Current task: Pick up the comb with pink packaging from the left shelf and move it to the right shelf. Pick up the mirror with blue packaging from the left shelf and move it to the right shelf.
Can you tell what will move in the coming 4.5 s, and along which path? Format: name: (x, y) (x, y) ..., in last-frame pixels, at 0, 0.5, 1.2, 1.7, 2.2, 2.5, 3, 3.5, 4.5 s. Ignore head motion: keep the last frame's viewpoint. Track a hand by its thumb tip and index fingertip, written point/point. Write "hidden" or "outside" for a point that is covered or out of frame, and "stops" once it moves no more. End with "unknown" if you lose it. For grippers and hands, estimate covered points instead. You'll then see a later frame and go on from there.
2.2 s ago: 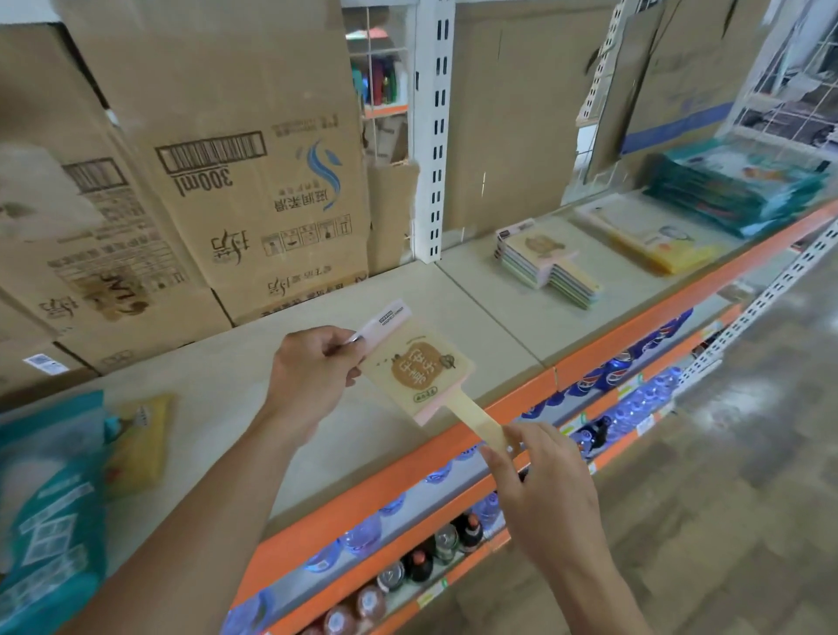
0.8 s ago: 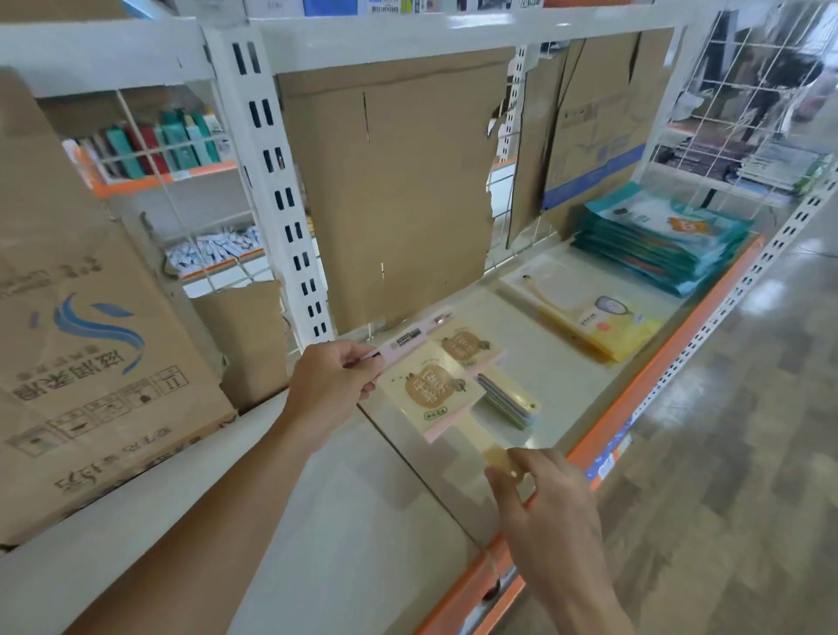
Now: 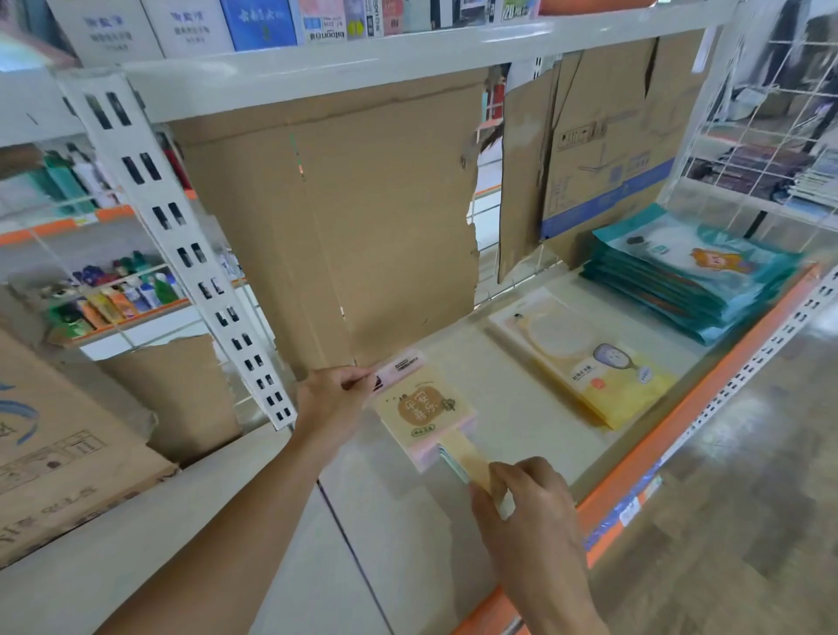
left hand: (370, 375)/(374, 372) (376, 370)/(379, 376) (304, 420)/(300, 405) outside outside unknown
right hand: (469, 491)/(481, 490) (466, 480)/(480, 464) (423, 408)/(430, 384) (180, 560)/(196, 485) outside outside outside outside unknown

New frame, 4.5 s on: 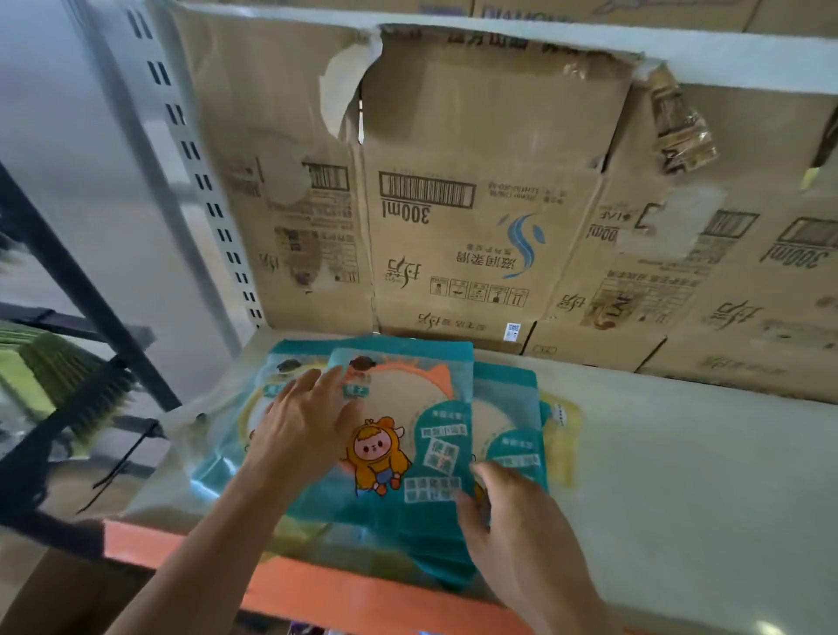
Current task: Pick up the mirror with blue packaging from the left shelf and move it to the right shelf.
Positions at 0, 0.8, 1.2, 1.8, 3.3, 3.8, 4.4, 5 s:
orange-rimmed mirror in teal-blue packaging: (390, 439) (393, 454) (423, 461) (603, 497) outside outside outside outside
left hand: (357, 394)/(347, 373) (353, 357)/(351, 344) (367, 345)/(369, 340) (521, 349)/(525, 348) outside outside outside outside
right hand: (452, 474)/(456, 448) (466, 506)/(478, 483) (509, 525)/(513, 527) (734, 607)/(741, 601) outside outside outside outside

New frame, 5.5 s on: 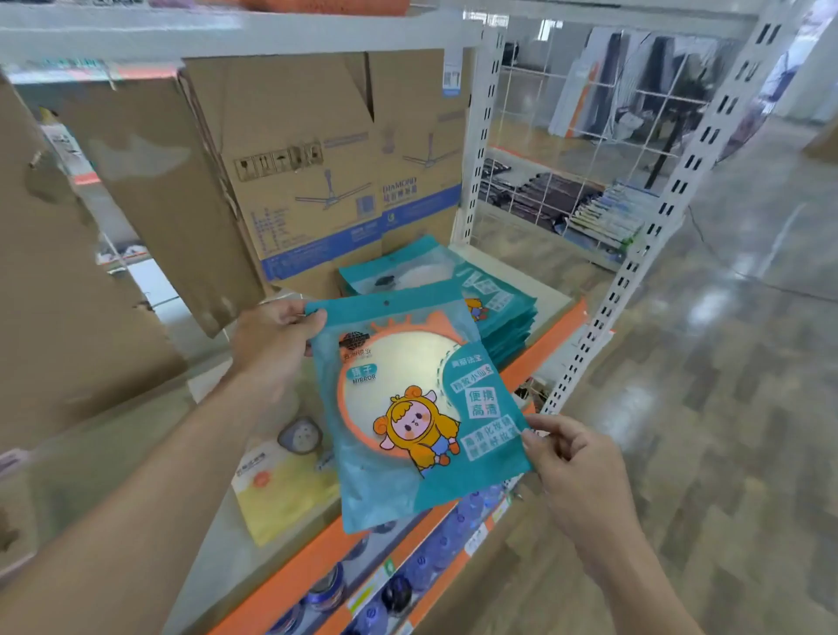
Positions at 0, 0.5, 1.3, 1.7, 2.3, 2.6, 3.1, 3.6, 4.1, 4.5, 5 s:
orange-rimmed mirror in teal-blue packaging: (412, 399) (417, 351) (434, 305) (437, 311) (439, 314) (433, 306) (433, 306) (433, 306) (433, 306) hidden hidden
left hand: (323, 310)/(322, 308) (330, 279)/(329, 279) (346, 258)/(346, 260) (351, 264)/(349, 263) (347, 272)/(351, 266) (351, 257)/(357, 262) (273, 349)/(237, 341) outside outside unknown
right hand: (522, 431)/(513, 424) (516, 354)/(513, 351) (523, 277)/(522, 279) (522, 280)/(518, 282) (526, 283)/(520, 291) (507, 267)/(504, 259) (381, 292)/(367, 280) (199, 483)/(183, 450) outside outside unknown

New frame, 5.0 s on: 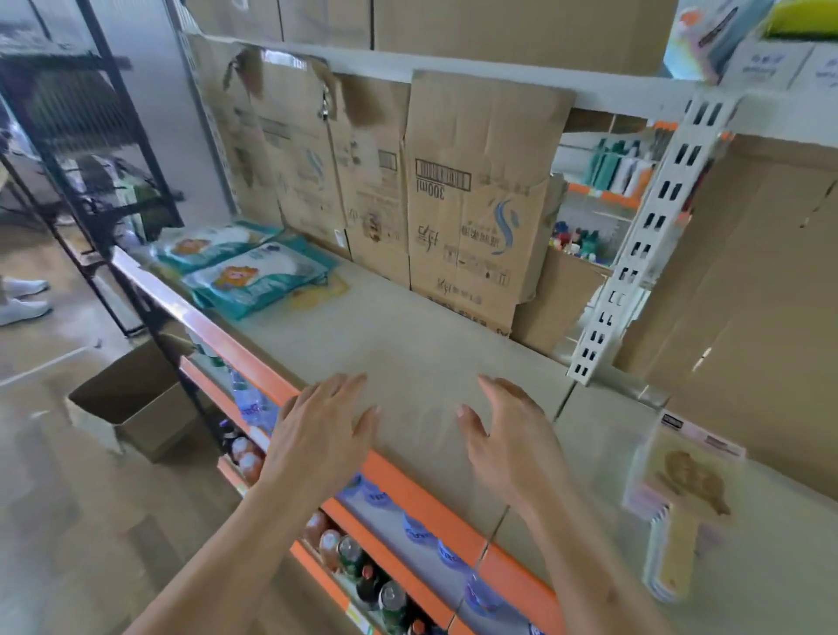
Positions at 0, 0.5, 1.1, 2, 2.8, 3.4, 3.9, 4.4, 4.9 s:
blue-rimmed mirror in teal-blue packaging: (259, 272) (259, 272) (259, 272) (259, 272) (255, 276) (260, 285) (259, 286) (262, 287) (285, 328)
left hand: (379, 407)/(364, 378) (294, 358)/(283, 338) (185, 327)/(189, 317) (235, 259)/(242, 244) (284, 247)/(295, 234) (285, 251)/(298, 242) (281, 243)/(284, 242) (290, 234)/(292, 240) (337, 261)/(331, 267)
right hand: (463, 399)/(479, 369) (386, 364)/(408, 343) (268, 342)/(307, 323) (242, 281)/(287, 272) (249, 297)/(273, 286) (269, 305)/(263, 306) (276, 310)/(269, 311) (273, 319)/(261, 316) (273, 383)/(264, 376)

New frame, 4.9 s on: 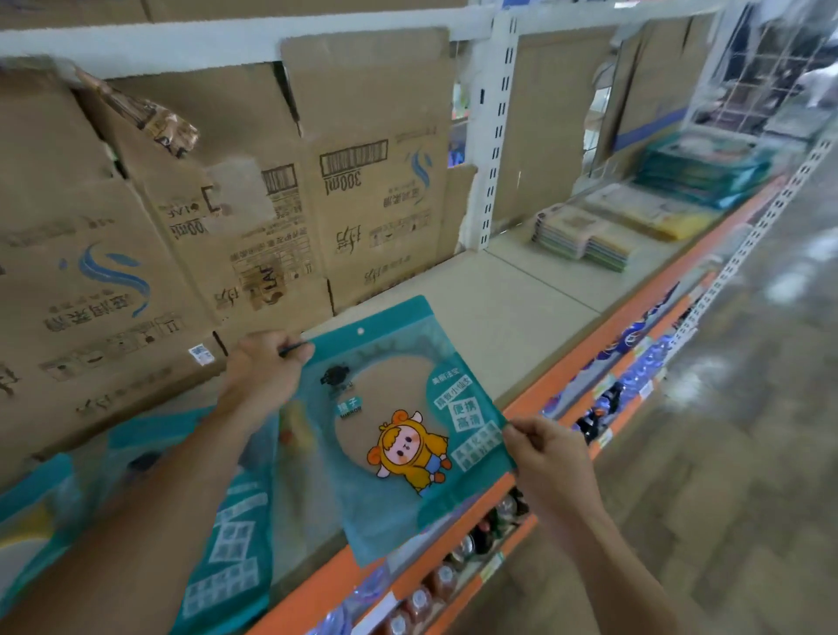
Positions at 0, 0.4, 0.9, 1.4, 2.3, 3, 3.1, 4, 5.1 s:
blue-rimmed mirror in teal-blue packaging: (403, 422) (554, 394) (693, 385) (737, 351) (739, 277) (740, 230) (736, 219) (678, 178) (663, 188)
left hand: (309, 339)/(310, 352) (491, 299)/(488, 308) (645, 280)/(637, 287) (703, 253)/(692, 259) (713, 199)/(709, 205) (714, 162)/(712, 168) (709, 154)/(708, 161) (655, 132)/(651, 137) (650, 132)/(638, 141)
right hand: (506, 424)/(490, 437) (674, 429)/(666, 435) outside/(830, 435) outside outside outside (837, 204)/(834, 200) (765, 136)/(756, 141) (755, 137)/(748, 146)

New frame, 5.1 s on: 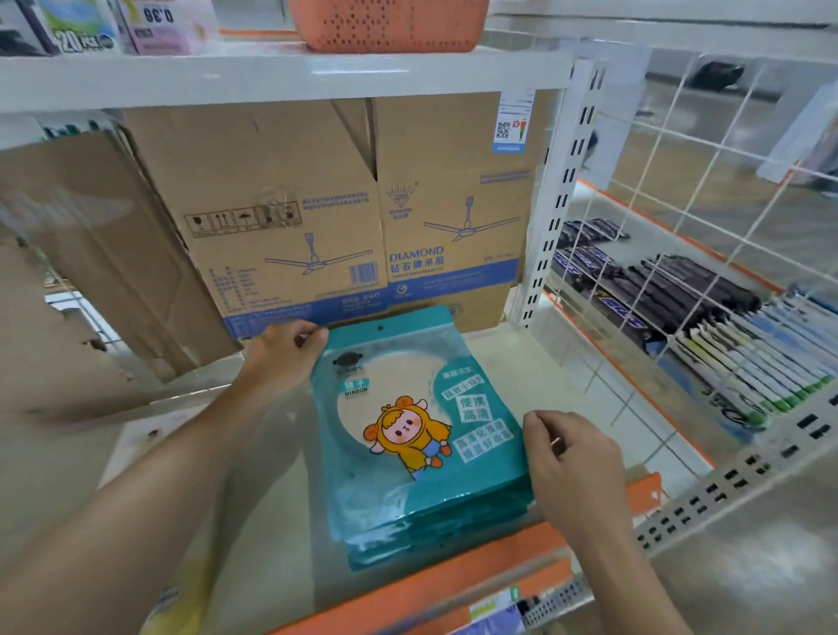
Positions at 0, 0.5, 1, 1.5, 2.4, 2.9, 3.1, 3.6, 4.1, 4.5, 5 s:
blue-rimmed mirror in teal-blue packaging: (409, 419) (400, 398) (400, 398) (400, 398) hidden hidden hidden hidden hidden hidden hidden
left hand: (324, 325)/(322, 329) (207, 400)/(200, 389) outside outside unknown
right hand: (530, 414)/(515, 427) (381, 380)/(382, 348) (46, 525)/(69, 464) outside outside outside outside outside unknown

